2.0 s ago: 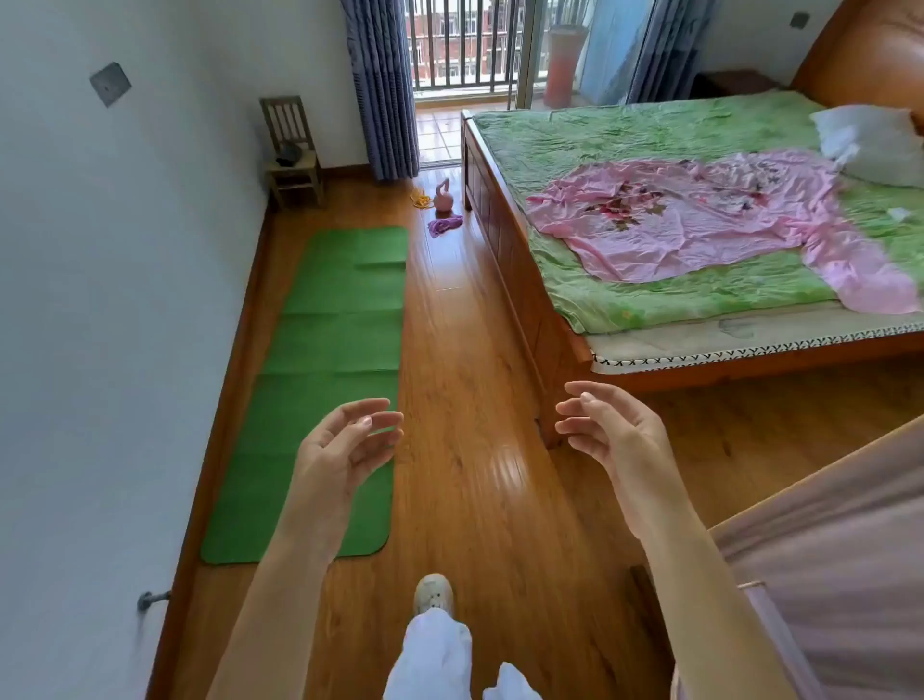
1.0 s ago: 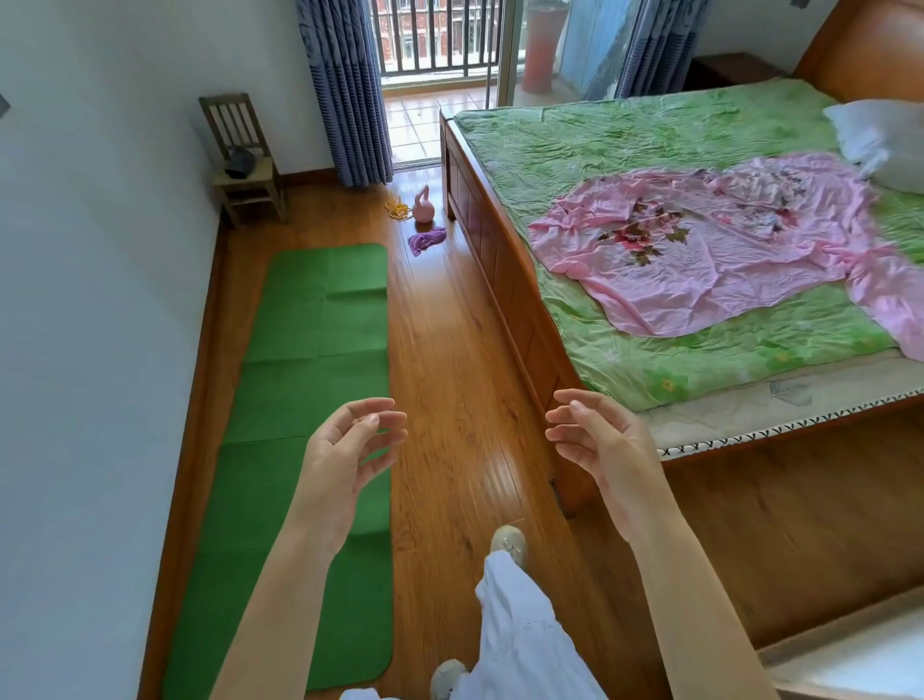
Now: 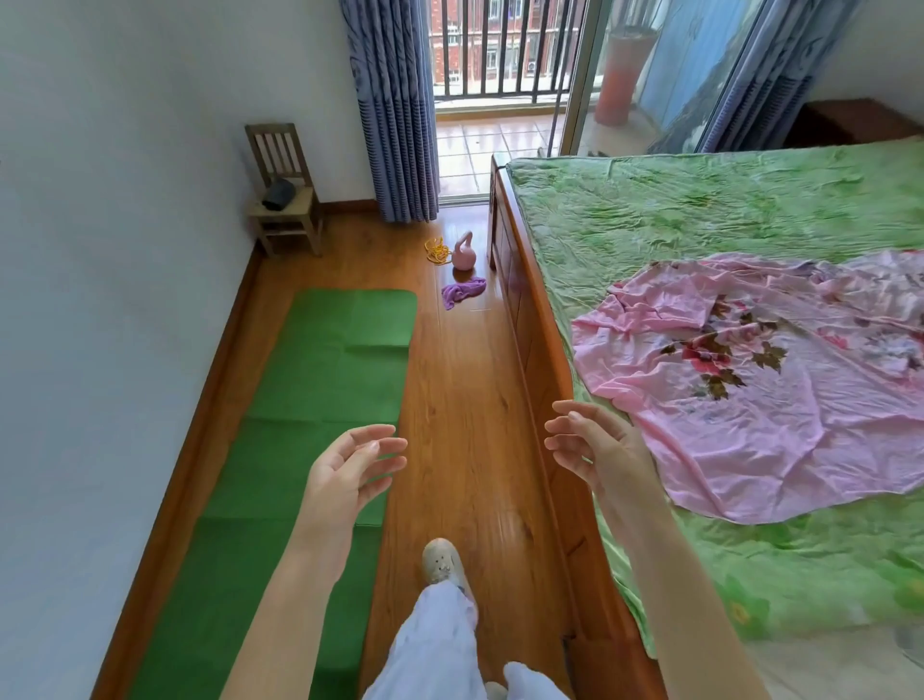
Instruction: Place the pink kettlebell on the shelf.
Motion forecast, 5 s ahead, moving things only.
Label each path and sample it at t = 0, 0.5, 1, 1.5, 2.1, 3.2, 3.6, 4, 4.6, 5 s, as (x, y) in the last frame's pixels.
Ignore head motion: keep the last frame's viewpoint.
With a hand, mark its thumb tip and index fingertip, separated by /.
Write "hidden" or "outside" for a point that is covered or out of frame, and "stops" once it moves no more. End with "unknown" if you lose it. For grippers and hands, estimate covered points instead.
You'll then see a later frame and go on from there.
left hand: (376, 441)/(397, 431) (370, 258)/(385, 251) (386, 211)/(398, 205) (421, 132)/(432, 128) (425, 103)/(434, 99) (409, 70)/(415, 69) (426, 72)/(431, 71) (433, 89)/(438, 88) (431, 134)/(437, 134) (433, 184)/(438, 183)
right hand: (567, 413)/(551, 407) (522, 245)/(510, 239) (509, 199)/(499, 193) (518, 124)/(510, 118) (505, 103)/(497, 100) (475, 68)/(468, 64) (483, 67)/(478, 65) (483, 92)/(477, 90) (479, 144)/(474, 143) (478, 188)/(474, 189)

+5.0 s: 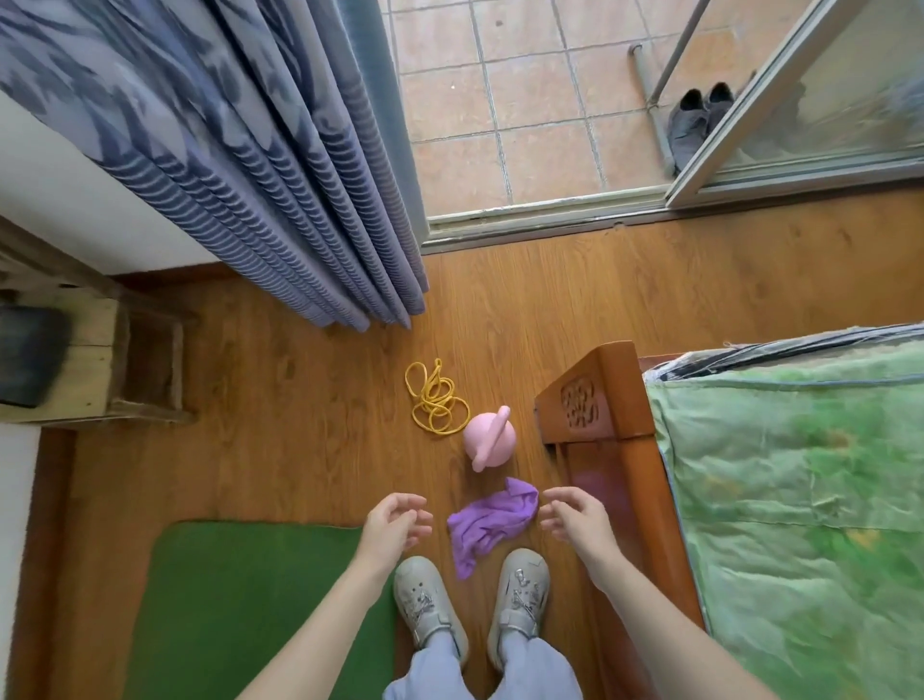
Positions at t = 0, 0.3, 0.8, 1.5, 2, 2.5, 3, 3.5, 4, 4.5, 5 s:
pink kettlebell: (489, 439) (489, 439) (488, 439) (487, 444) (487, 465) (476, 466) (443, 512) hidden hidden hidden hidden
left hand: (409, 513)/(427, 506) (429, 480)/(438, 475) (477, 446)/(471, 435) (500, 458)/(489, 459) (487, 462)/(487, 454) (465, 476)/(463, 463) (414, 536)/(414, 503) unknown
right hand: (558, 508)/(543, 501) (531, 469)/(524, 460) (508, 440)/(498, 414) (494, 443)/(493, 439) (495, 462)/(489, 455) (494, 473)/(490, 460) (460, 579)/(462, 529) unknown

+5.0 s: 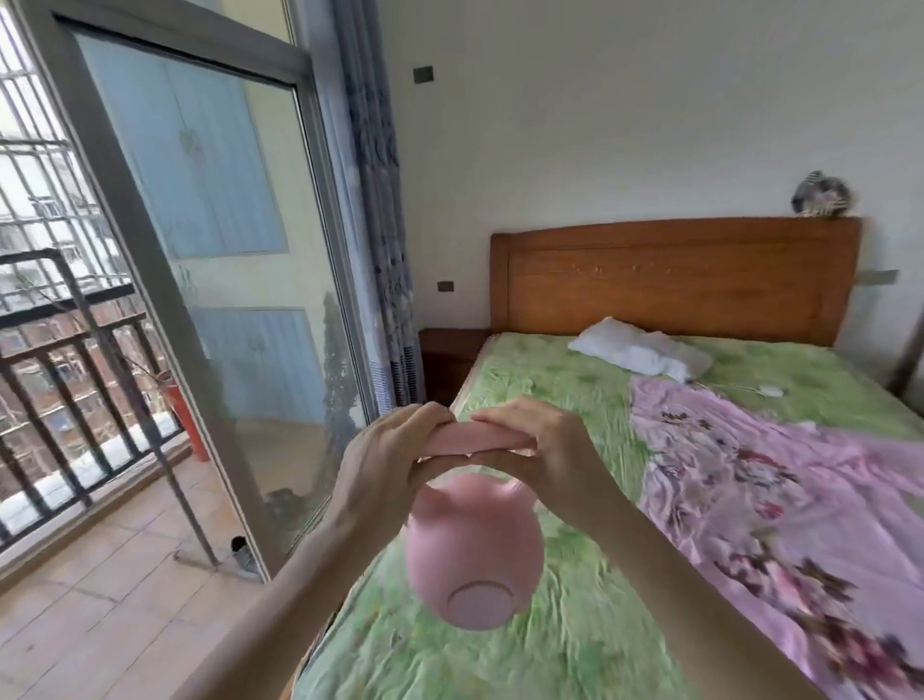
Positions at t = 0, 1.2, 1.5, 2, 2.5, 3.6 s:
pink kettlebell: (475, 537) outside outside hidden hidden hidden
left hand: (467, 454)/(454, 429) outside unknown
right hand: (468, 453)/(465, 413) outside unknown

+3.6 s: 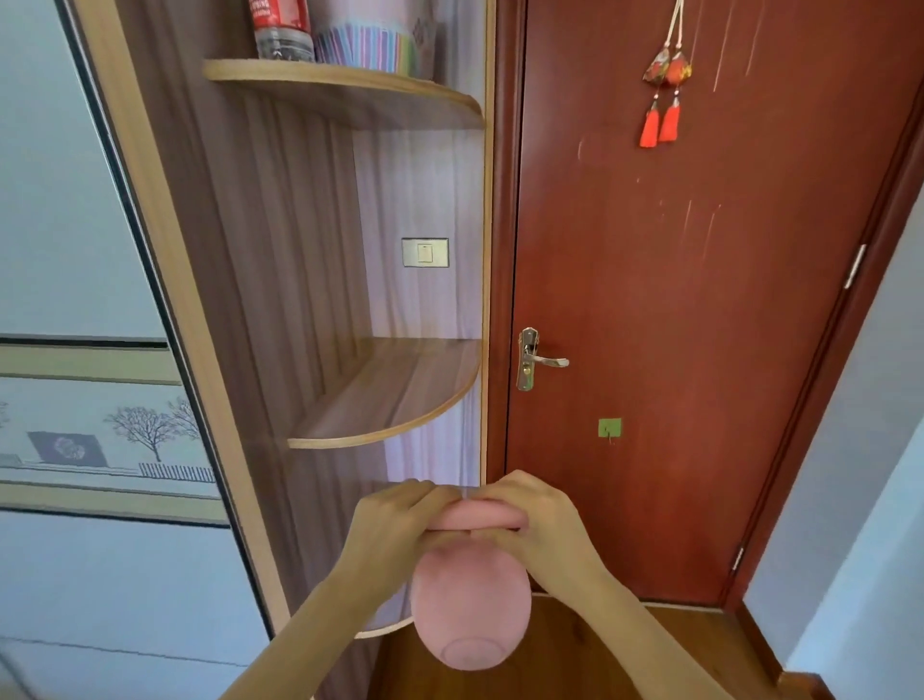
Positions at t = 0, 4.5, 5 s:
pink kettlebell: (471, 592) (408, 318) (411, 318)
left hand: (462, 523)/(457, 500) (412, 337)/(394, 313) (377, 336)/(381, 328)
right hand: (471, 530)/(463, 499) (411, 332)/(417, 308) (428, 325)/(423, 319)

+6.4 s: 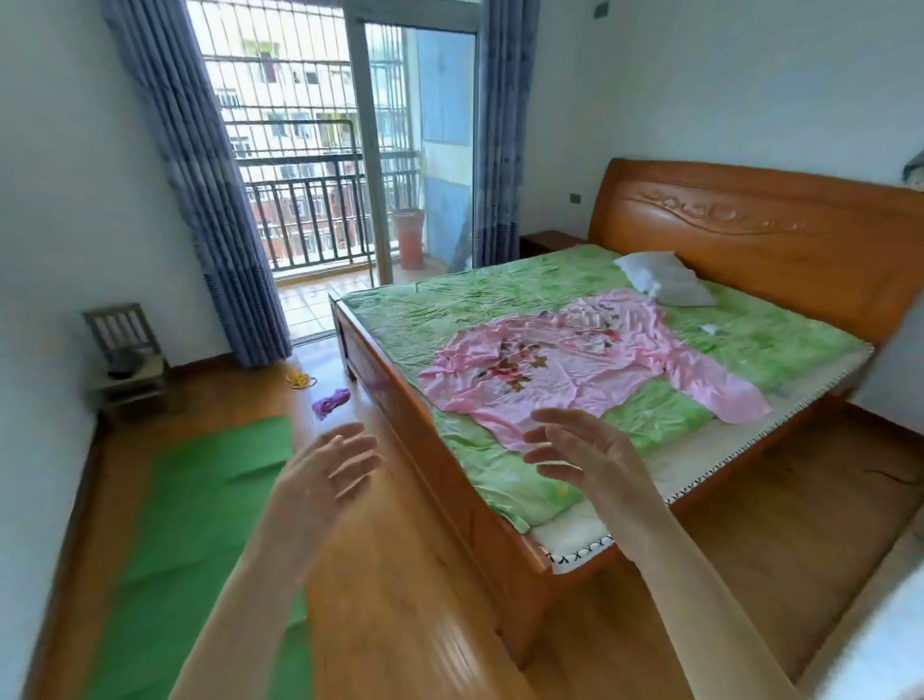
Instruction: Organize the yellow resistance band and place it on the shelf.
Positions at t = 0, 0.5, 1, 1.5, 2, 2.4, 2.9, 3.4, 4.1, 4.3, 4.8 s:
left hand: (360, 437)/(372, 431) (207, 350)/(221, 339) (245, 273)/(258, 265) (258, 253)/(266, 248) (235, 221)/(241, 217) (233, 215)/(237, 211) (244, 204)/(247, 201) (241, 201)/(245, 200) (239, 214)/(242, 213) (247, 232)/(250, 229) (263, 291)/(266, 290)
right hand: (545, 429)/(530, 419) (360, 303)/(366, 309) (364, 249)/(359, 251) (346, 232)/(338, 229) (305, 211)/(299, 209) (296, 207)/(291, 206) (299, 192)/(295, 192) (293, 195)/(289, 194) (283, 209)/(279, 208) (287, 227)/(284, 226) (295, 288)/(292, 288)

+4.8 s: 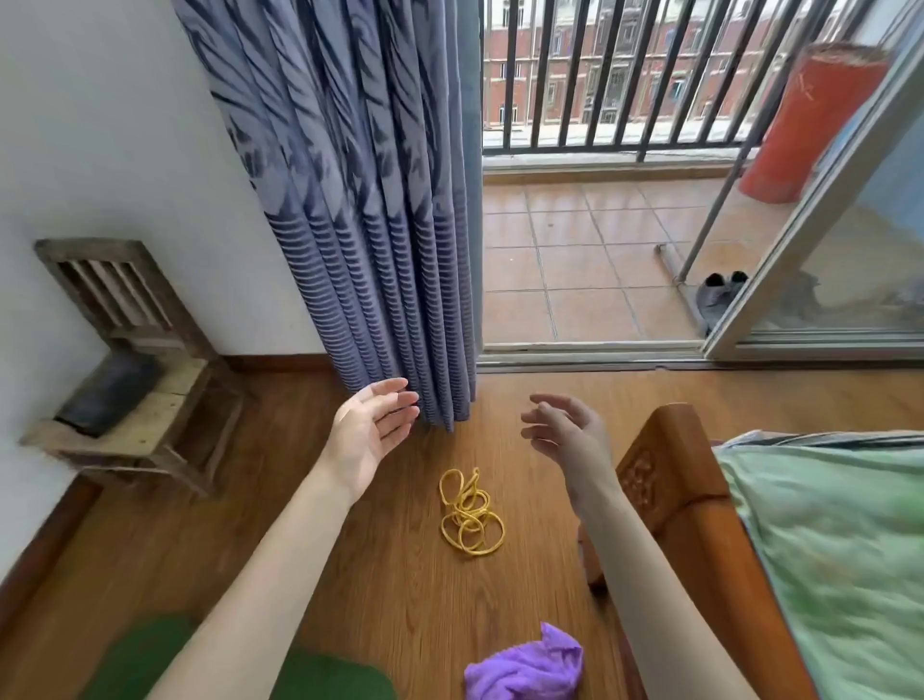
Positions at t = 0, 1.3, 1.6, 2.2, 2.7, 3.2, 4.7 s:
yellow resistance band: (469, 512) (469, 512) (469, 512) (469, 514) (464, 519) (447, 537) (468, 547)
left hand: (396, 390)/(410, 378) (458, 526)/(460, 521) (466, 535)/(459, 520) (458, 542)/(462, 531) (443, 555)/(455, 535) (425, 545)/(429, 527) (470, 530)/(472, 516)
right hand: (542, 404)/(528, 398) (487, 526)/(489, 513) (472, 531)/(482, 513) (471, 532)/(473, 528) (466, 538)/(469, 525) (448, 504)/(446, 498) (473, 514)/(473, 518)

